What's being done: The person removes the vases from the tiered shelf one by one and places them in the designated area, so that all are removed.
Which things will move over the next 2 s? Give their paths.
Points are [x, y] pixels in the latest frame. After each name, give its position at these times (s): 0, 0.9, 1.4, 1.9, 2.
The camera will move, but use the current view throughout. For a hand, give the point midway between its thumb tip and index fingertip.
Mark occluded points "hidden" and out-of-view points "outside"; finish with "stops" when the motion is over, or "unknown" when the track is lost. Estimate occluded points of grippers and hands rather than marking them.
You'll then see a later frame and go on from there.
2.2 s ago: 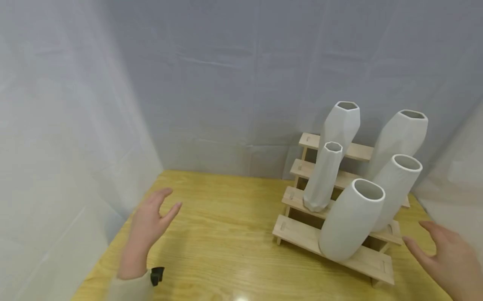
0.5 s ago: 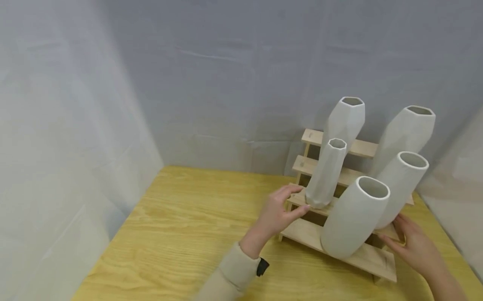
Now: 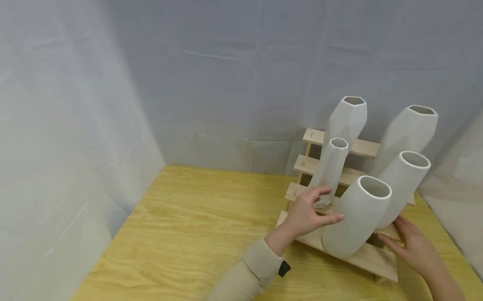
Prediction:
left hand: [326, 201] [347, 204] [350, 204] [345, 205] [343, 205]

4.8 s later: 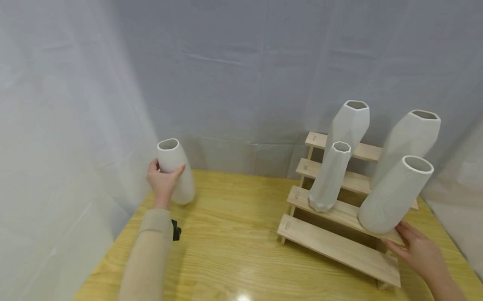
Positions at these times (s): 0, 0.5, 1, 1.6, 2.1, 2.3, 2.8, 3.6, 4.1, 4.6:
wide rounded white vase: [177, 171] [167, 176] stops
left hand: [170, 161] [161, 165] [160, 168] [159, 168] [158, 169] [154, 170] [154, 174] [207, 171] [248, 170] [278, 171]

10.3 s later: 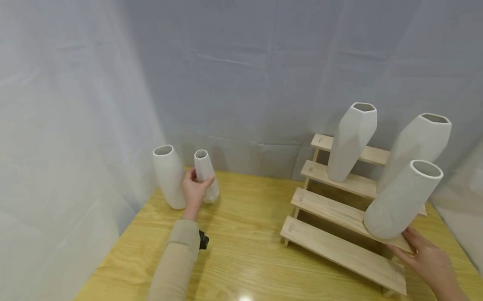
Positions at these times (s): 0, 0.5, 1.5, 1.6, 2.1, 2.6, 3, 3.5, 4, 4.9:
left hand: [201, 172] [199, 173] [197, 175] [196, 175] [194, 173] [197, 173] [215, 172] [248, 175] [282, 181] [337, 186]

